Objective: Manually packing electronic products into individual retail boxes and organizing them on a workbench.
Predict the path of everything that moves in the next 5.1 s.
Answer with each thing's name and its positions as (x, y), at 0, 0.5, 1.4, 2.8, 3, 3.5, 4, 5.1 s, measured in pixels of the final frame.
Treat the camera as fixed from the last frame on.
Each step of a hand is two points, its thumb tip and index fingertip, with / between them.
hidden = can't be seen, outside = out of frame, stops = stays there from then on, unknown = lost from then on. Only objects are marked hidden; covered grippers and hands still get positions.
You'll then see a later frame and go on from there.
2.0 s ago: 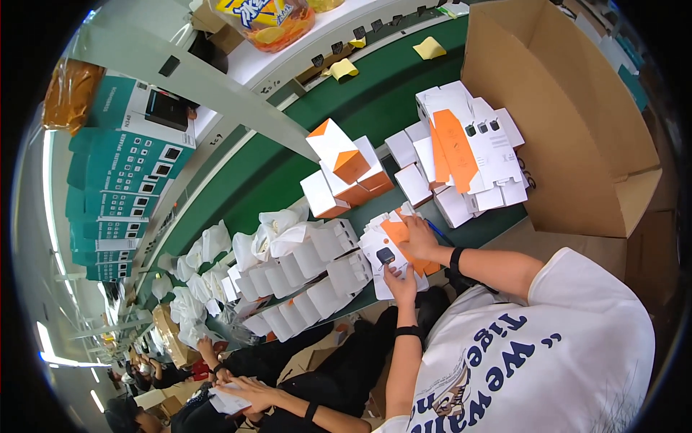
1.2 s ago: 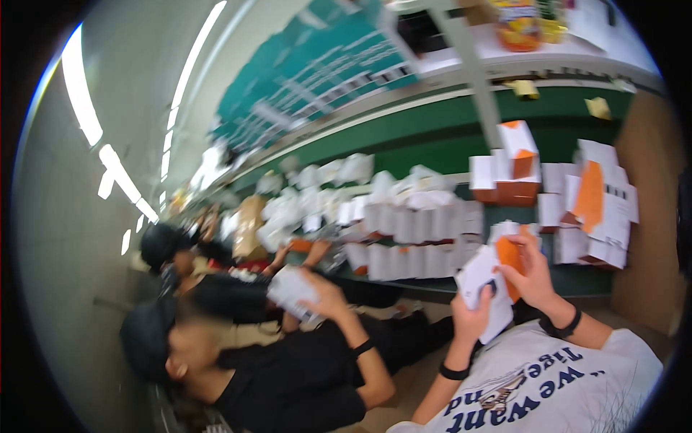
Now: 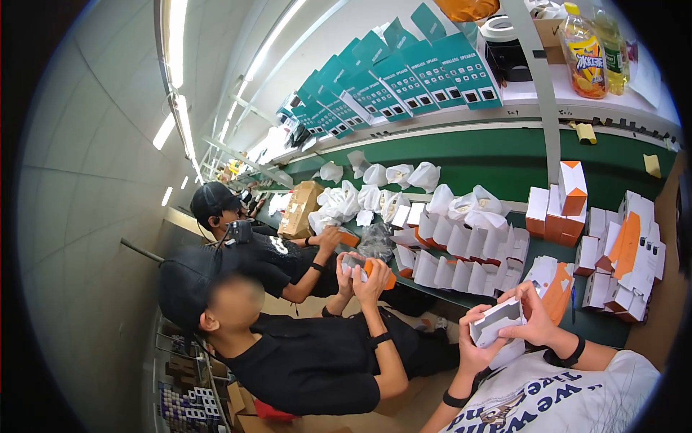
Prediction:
white and orange retail box: (500, 326) (493, 327) (494, 342) (487, 337) (488, 335) (484, 338) (492, 332) (484, 337)
left hand: (508, 335)/(481, 314) (504, 328)/(472, 313) (502, 339)/(475, 328) (497, 342)/(470, 343) (495, 339)/(465, 342) (489, 332)/(464, 331) (500, 330)/(477, 333) (506, 342)/(472, 337)
right hand: (501, 336)/(514, 298) (500, 317)/(498, 289) (504, 322)/(504, 315) (492, 350)/(512, 329) (487, 347)/(497, 322) (490, 328)/(493, 325) (495, 319)/(499, 313) (494, 331)/(487, 304)

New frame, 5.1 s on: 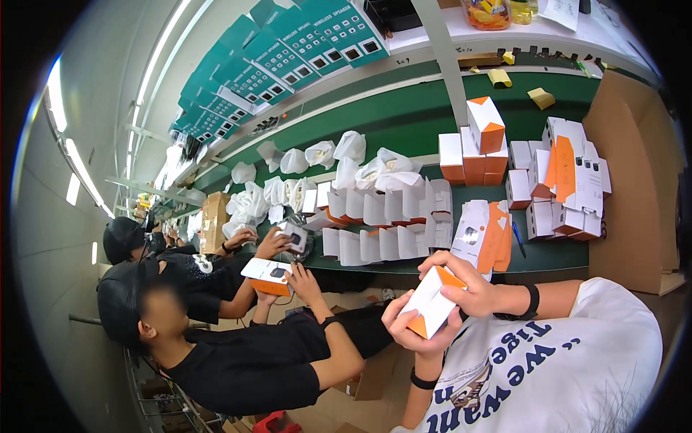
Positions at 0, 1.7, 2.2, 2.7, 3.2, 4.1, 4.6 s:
white and orange retail box: (432, 304) (384, 183) (374, 210) stops
white and orange retail box: (482, 236) (482, 236) (482, 236) (479, 243) (480, 244) (523, 234) (487, 267)
left hand: (460, 303)/(418, 309) (457, 309)/(449, 304) (459, 275)/(449, 271) (473, 277)/(465, 271) (466, 277)/(460, 274) (452, 254)/(448, 242) (467, 282)/(414, 259)
right hand: (441, 295)/(422, 269) (401, 193)/(391, 198) (419, 185)/(405, 167) (495, 235)/(504, 215) (483, 219)/(488, 203) (498, 238)/(508, 188) (471, 287)/(469, 247)

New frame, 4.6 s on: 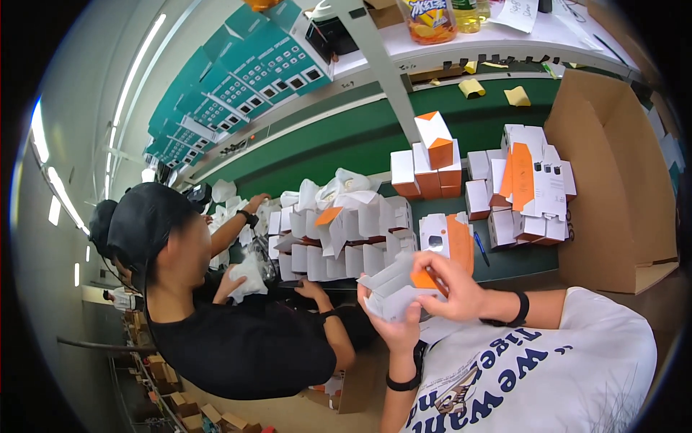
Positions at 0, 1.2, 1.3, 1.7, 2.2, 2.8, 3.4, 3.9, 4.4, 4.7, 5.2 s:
white and orange retail box: (402, 292) (376, 312) (376, 316) (371, 317) (380, 316) (371, 317) (373, 300) (408, 284) (463, 267) (449, 265) (431, 261)
left hand: (414, 299)/(364, 278) (387, 310)/(364, 314) (386, 312)/(362, 317) (379, 316)/(355, 319) (396, 318)/(369, 313) (389, 323)/(355, 317) (394, 317)/(357, 306) (420, 289)/(393, 281) (470, 272)/(443, 261) (466, 278)/(432, 265) (449, 275)/(421, 274)
right hand: (419, 304)/(415, 265) (387, 316)/(386, 288) (386, 319)/(385, 293) (384, 324)/(380, 299) (400, 294)/(389, 283) (384, 337)/(390, 312) (393, 317)/(406, 297) (426, 294)/(445, 270) (488, 278)/(471, 254) (467, 286)/(469, 262) (444, 271)/(446, 260)

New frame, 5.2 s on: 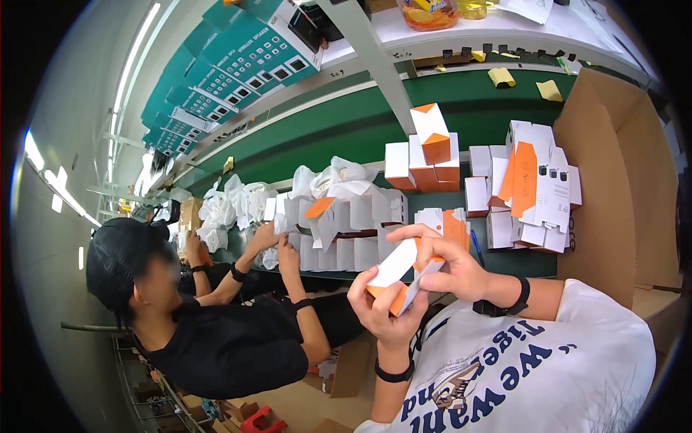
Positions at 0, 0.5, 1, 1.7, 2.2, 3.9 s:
white and orange retail box: (404, 276) (393, 276) (368, 291) (347, 200) (351, 214) (351, 214)
white and orange retail box: (442, 223) (442, 223) (442, 223) (442, 223) (442, 223) (407, 272)
left hand: (429, 284)/(397, 284) (422, 289)/(386, 295) (323, 306)/(334, 299) (386, 305)/(380, 299) (411, 294)/(405, 285) (408, 281)/(394, 261)
right hand: (419, 285)/(425, 272) (396, 279)/(382, 236) (400, 300)/(389, 260) (380, 200)/(367, 208) (403, 206)/(382, 203) (417, 267)/(424, 234)

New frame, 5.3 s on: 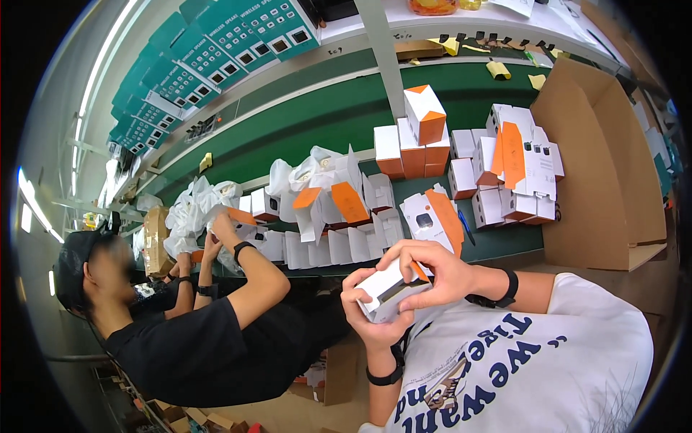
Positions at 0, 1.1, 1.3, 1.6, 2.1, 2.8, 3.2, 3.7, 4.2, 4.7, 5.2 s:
white and orange retail box: (394, 289) (397, 287) (397, 288) (392, 287) (375, 277) (309, 162) (296, 162) (308, 173) (315, 172) stops
left hand: (412, 300)/(366, 297) (418, 291)/(390, 300) (417, 293)/(393, 302) (415, 291)/(384, 297) (321, 305)/(328, 300) (384, 318)/(373, 310) (374, 326)/(365, 321) (374, 323)/(365, 316) (387, 312)/(379, 306) (397, 305)/(387, 299) (401, 299)/(392, 295)
right hand: (405, 310)/(407, 275) (398, 284)/(388, 258) (404, 285)/(387, 262) (409, 285)/(385, 252) (410, 282)/(404, 246) (339, 172)/(336, 164) (305, 162)/(303, 160) (320, 180)/(319, 171) (342, 204)/(341, 196) (439, 241)/(449, 217) (445, 229)/(459, 197)

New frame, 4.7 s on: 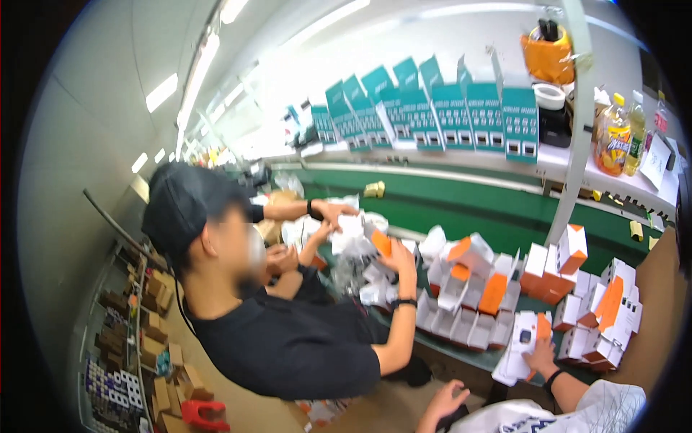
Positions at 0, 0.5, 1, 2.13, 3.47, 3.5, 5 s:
white and orange retail box: (528, 343) (531, 340) (547, 340) (484, 362) (491, 370) (493, 368) (487, 373)
left hand: (469, 392)/(462, 384) (475, 388)/(468, 382) (504, 375)/(498, 359) (490, 374)/(458, 344) (487, 372)/(475, 366) (490, 371)/(478, 367) (476, 372)/(462, 374)
right hand: (524, 357)/(542, 340) (533, 349)/(557, 326) (565, 337)/(574, 314) (486, 376)/(499, 346) (496, 360)/(501, 362) (497, 359)/(500, 360) (501, 392)/(503, 342)

